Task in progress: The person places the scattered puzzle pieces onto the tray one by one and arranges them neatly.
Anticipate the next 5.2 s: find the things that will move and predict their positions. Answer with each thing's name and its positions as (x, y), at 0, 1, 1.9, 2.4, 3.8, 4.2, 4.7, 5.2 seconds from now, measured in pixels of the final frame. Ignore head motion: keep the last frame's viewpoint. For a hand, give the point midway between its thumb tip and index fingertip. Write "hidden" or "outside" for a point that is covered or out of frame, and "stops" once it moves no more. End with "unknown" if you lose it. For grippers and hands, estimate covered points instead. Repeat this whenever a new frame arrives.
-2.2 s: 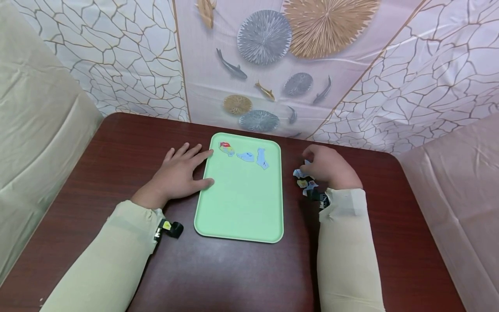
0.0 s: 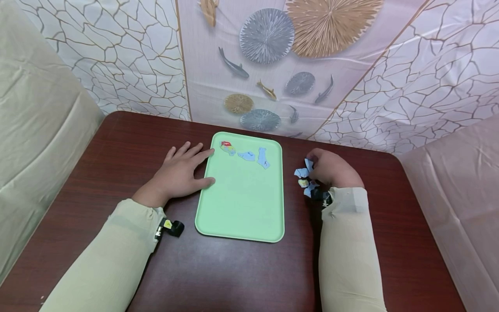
curved blue and yellow puzzle piece: (309, 164) (297, 159) (271, 160) (256, 162) (223, 169) stops
right hand: (313, 167) (303, 163) (278, 161) (262, 165) (229, 171) stops

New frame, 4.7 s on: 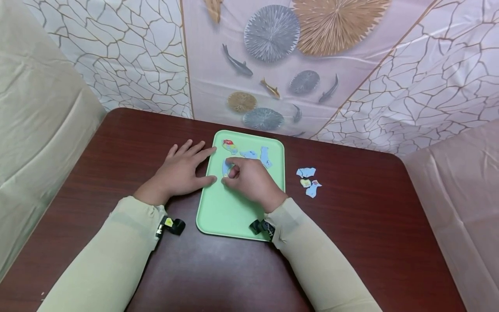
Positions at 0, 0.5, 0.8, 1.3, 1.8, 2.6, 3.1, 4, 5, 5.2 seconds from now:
wide light blue puzzle piece: (309, 172) (309, 172) (309, 172) hidden hidden hidden hidden hidden (287, 161) (276, 163)
right hand: (229, 171) (233, 170) (247, 164) (280, 160) (300, 161) (309, 174) (310, 175) (308, 171) (287, 157) (278, 158)

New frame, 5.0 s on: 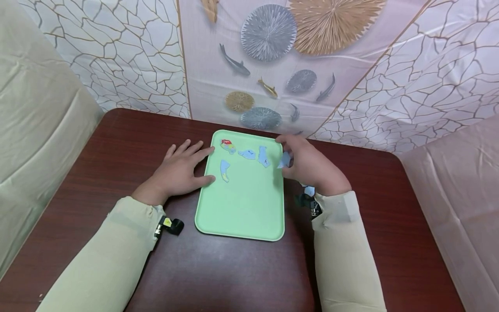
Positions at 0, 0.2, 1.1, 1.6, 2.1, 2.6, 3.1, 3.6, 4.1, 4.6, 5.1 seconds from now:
wide light blue puzzle piece: (285, 160) (274, 162) (245, 173) stops
right hand: (285, 156) (276, 157) (244, 168) (242, 170) (242, 170) (242, 173) (244, 172) (259, 166) (278, 165) (297, 165) (310, 175)

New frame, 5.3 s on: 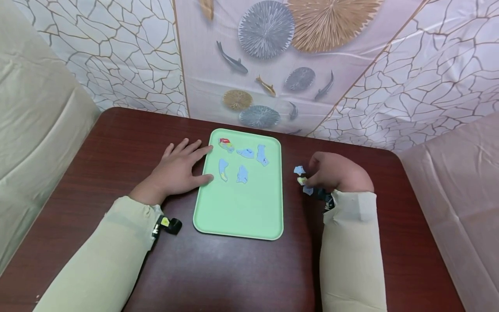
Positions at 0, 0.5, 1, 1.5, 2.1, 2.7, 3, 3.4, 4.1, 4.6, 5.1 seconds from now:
blue puzzle piece with pink spot: (308, 189) (306, 182) (305, 177) (304, 172) (290, 169) (273, 171) (264, 172) (259, 173) stops
right hand: (310, 179) (309, 184) (310, 180) (305, 180) (291, 170) (275, 170) (265, 171) (259, 174) (257, 173) (258, 174) (276, 165)

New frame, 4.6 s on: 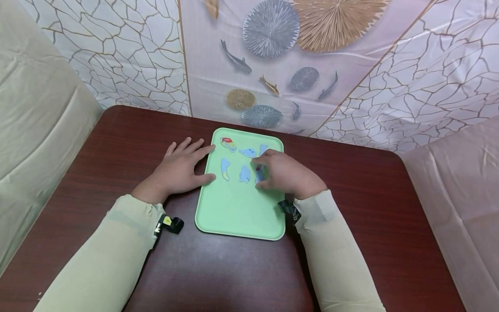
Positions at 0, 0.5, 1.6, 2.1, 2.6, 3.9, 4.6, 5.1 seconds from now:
small light blue puzzle piece: (301, 171) (301, 171) (301, 171) (301, 171) (299, 170) (298, 166) (294, 164) (284, 166)
right hand: (260, 174) (278, 165) (305, 162) (305, 170) (304, 170) (305, 169) (299, 167) (289, 168)

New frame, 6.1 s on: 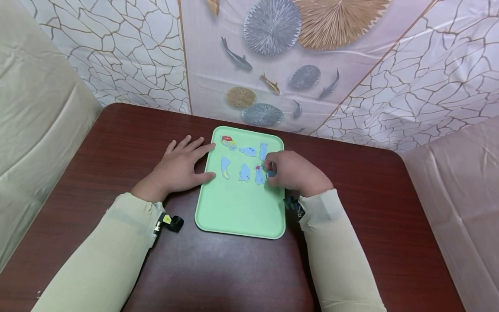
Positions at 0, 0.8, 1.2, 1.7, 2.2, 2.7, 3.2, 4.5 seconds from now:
right hand: (276, 176) (275, 177) (275, 174) (281, 170) (288, 169) (296, 168) (302, 171) (306, 178)

